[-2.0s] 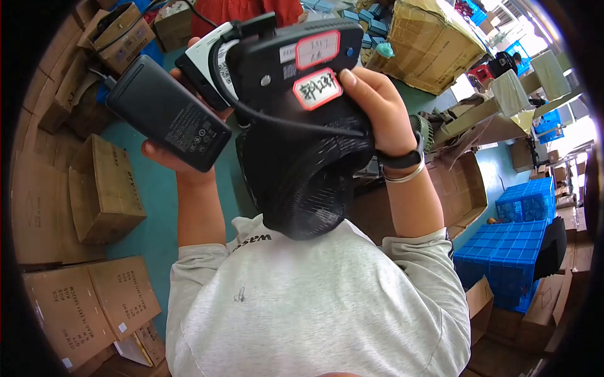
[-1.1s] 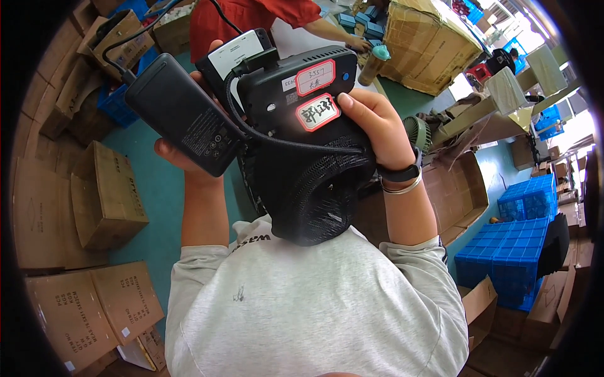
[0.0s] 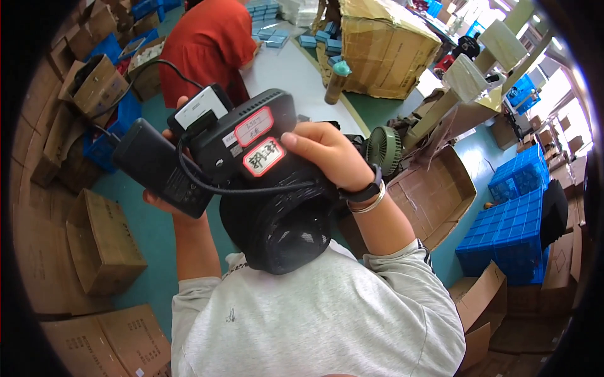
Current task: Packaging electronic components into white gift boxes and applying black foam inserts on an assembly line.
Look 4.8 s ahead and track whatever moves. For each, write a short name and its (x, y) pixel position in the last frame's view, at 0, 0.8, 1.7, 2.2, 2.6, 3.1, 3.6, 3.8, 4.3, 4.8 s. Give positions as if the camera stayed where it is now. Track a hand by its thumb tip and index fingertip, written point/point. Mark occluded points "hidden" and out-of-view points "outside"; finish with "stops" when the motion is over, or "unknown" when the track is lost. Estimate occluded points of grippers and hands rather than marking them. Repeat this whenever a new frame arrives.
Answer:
dark gray power bank: (160, 168) hidden (131, 212) (124, 213) (173, 190) (230, 157) (266, 154) (298, 157) (314, 183) (247, 145)
black electronic box with white QR label: (200, 115) hidden (155, 165) (146, 187) (200, 172) (259, 149) (291, 154) (314, 155) (329, 178) (267, 138)
black camera headset with straps: (260, 170) (256, 174) (405, 153) (389, 119) (338, 90) (344, 121) stops
black mesh waist bag: hidden hidden (328, 155) (328, 155) (328, 155) (328, 155) (328, 155) (328, 155) (328, 155) (318, 162)
right hand: (281, 135)/(287, 161) (277, 139)/(289, 165) (427, 166)/(414, 139) (389, 113)/(402, 103) (346, 96)/(349, 94) (312, 109)/(318, 105) (289, 165)/(307, 141) (286, 183)/(325, 145) (333, 189)/(332, 170) (339, 163)/(343, 155)

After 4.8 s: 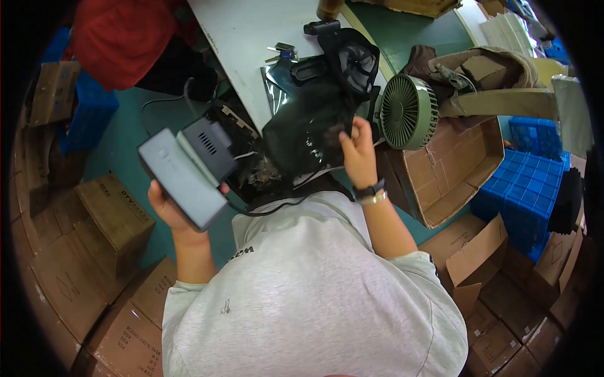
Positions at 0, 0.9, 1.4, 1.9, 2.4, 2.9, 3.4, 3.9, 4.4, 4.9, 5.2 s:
dark gray power bank: (181, 181) (271, 176) (295, 113) (321, 106) (266, 136) (288, 127) (301, 132) (313, 108) (295, 118) (277, 128) (277, 128)
black electronic box with white QR label: (209, 150) (309, 166) (315, 106) (301, 116) (288, 127) (315, 111) (323, 118) (336, 98) (311, 104) (288, 111) (288, 111)
black mesh waist bag: (307, 132) (283, 81) (305, 76) (297, 82) (299, 106) (285, 82) (279, 86) (292, 100) (281, 121) (282, 128) (275, 130)
black smartphone: (310, 70) (310, 70) (310, 70) (310, 70) (310, 70) (310, 70) (310, 70) (310, 70) (310, 70) (298, 74) (291, 64)
left hand: (151, 184)/(184, 139) (281, 159)/(305, 156) (299, 99)/(312, 102) (333, 115)/(300, 92) (271, 129)/(275, 116) (269, 122)/(310, 98) (300, 135)/(312, 116) (285, 130)/(281, 130) (289, 150)/(288, 145) (276, 149)/(279, 143) (265, 151)/(271, 148)
right hand: (339, 135)/(345, 119) (344, 93)/(336, 98) (342, 139)/(346, 141) (339, 113)/(346, 112) (341, 112)/(346, 108) (330, 147)/(347, 117) (309, 157)/(343, 97) (320, 129)/(355, 83) (301, 127)/(282, 109) (306, 72)/(300, 54) (295, 83)/(296, 76)

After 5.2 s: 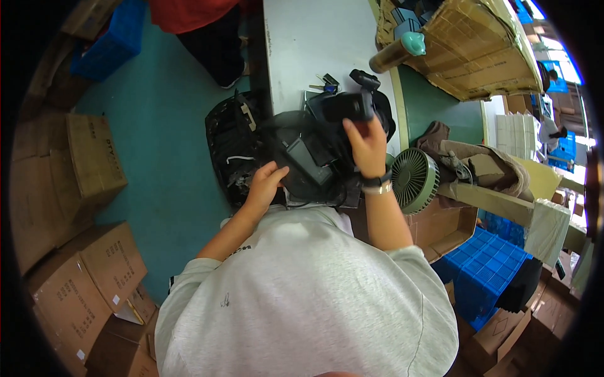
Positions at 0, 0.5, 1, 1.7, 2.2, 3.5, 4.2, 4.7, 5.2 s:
black mesh waist bag: (302, 156) (309, 167) (306, 153) (312, 150) (314, 150) (311, 162) (300, 163) (310, 148) (312, 137)
black smartphone: (344, 107) (321, 108) stops
left hand: (284, 169)/(289, 168) (301, 178)/(294, 176) (300, 173)/(291, 175) (300, 171)/(293, 172) (301, 171)/(294, 172) (268, 106)/(276, 111) (257, 114)/(261, 118) (273, 100)/(270, 111) (319, 147)/(308, 171)
right hand: (343, 127)/(346, 121) (299, 134)/(297, 128) (317, 123)/(309, 118) (328, 121)/(331, 115) (334, 95)/(336, 94) (276, 121)/(276, 118) (274, 121)/(274, 117) (330, 139)/(328, 133) (328, 194)/(331, 191)

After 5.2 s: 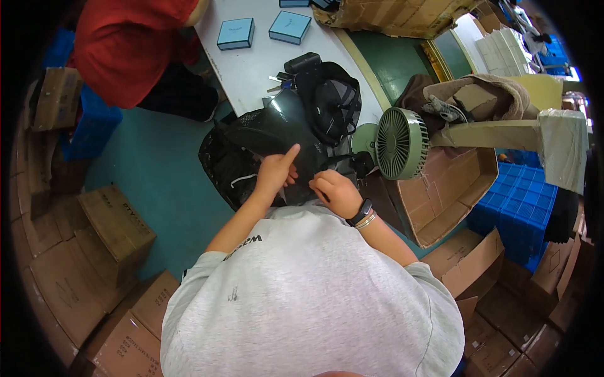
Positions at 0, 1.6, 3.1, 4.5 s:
black camera headset with straps: (328, 96) (521, 81) hidden hidden
black mesh waist bag: (278, 141) (118, 283) (64, 161) (59, 123)
left hand: (292, 147)/(292, 173) (106, 285)/(115, 290) (52, 163)/(55, 170) (54, 127)/(52, 129)

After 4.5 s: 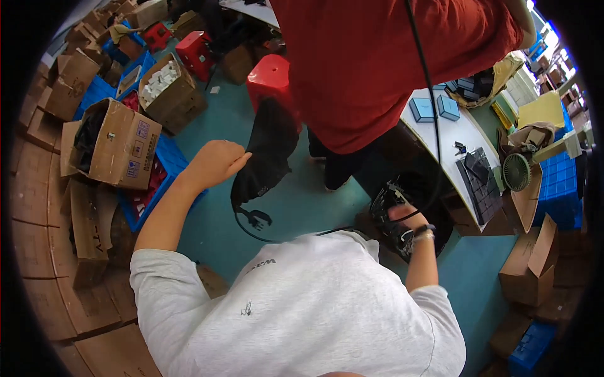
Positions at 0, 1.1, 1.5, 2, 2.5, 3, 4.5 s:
black mesh waist bag: (266, 153) (295, 212) (313, 157) (319, 135) (306, 122) (311, 125) (317, 143)
left hand: (249, 157)/(234, 160) (259, 190)/(262, 193) (238, 116)/(236, 113) (272, 44)/(275, 41) (301, 47)/(301, 43) (328, 44)/(324, 40) (310, 55)/(305, 52)
right hand: (391, 212)/(389, 210) (333, 179)/(325, 188) (429, 184)/(417, 184) (476, 148)/(475, 137) (491, 137)/(490, 126) (520, 119)/(521, 109) (485, 111)/(487, 110)

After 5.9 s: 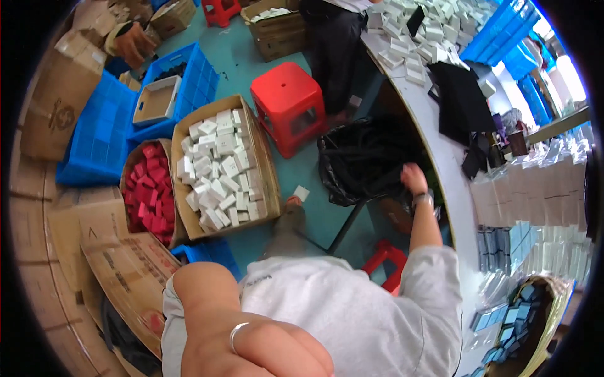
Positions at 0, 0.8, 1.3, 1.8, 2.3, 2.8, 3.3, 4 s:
small white gift box: (301, 193) (302, 193) (303, 194) (308, 208) (321, 124) (330, 32) (351, 32) (393, 38)
left hand: outside (207, 129)/(206, 128) (304, 193)/(298, 190) (304, 202)/(300, 199) (301, 99)/(315, 104) (308, 4)/(323, 7) (336, 3)/(346, 8) (386, 5)/(393, 11)
right hand: (407, 177)/(406, 175) (424, 137)/(431, 119) (439, 141)/(438, 121) (448, 138)/(459, 127) (422, 140)/(431, 123) (362, 34)/(366, 26) (350, 4)/(352, 3) (396, 9)/(407, 14)

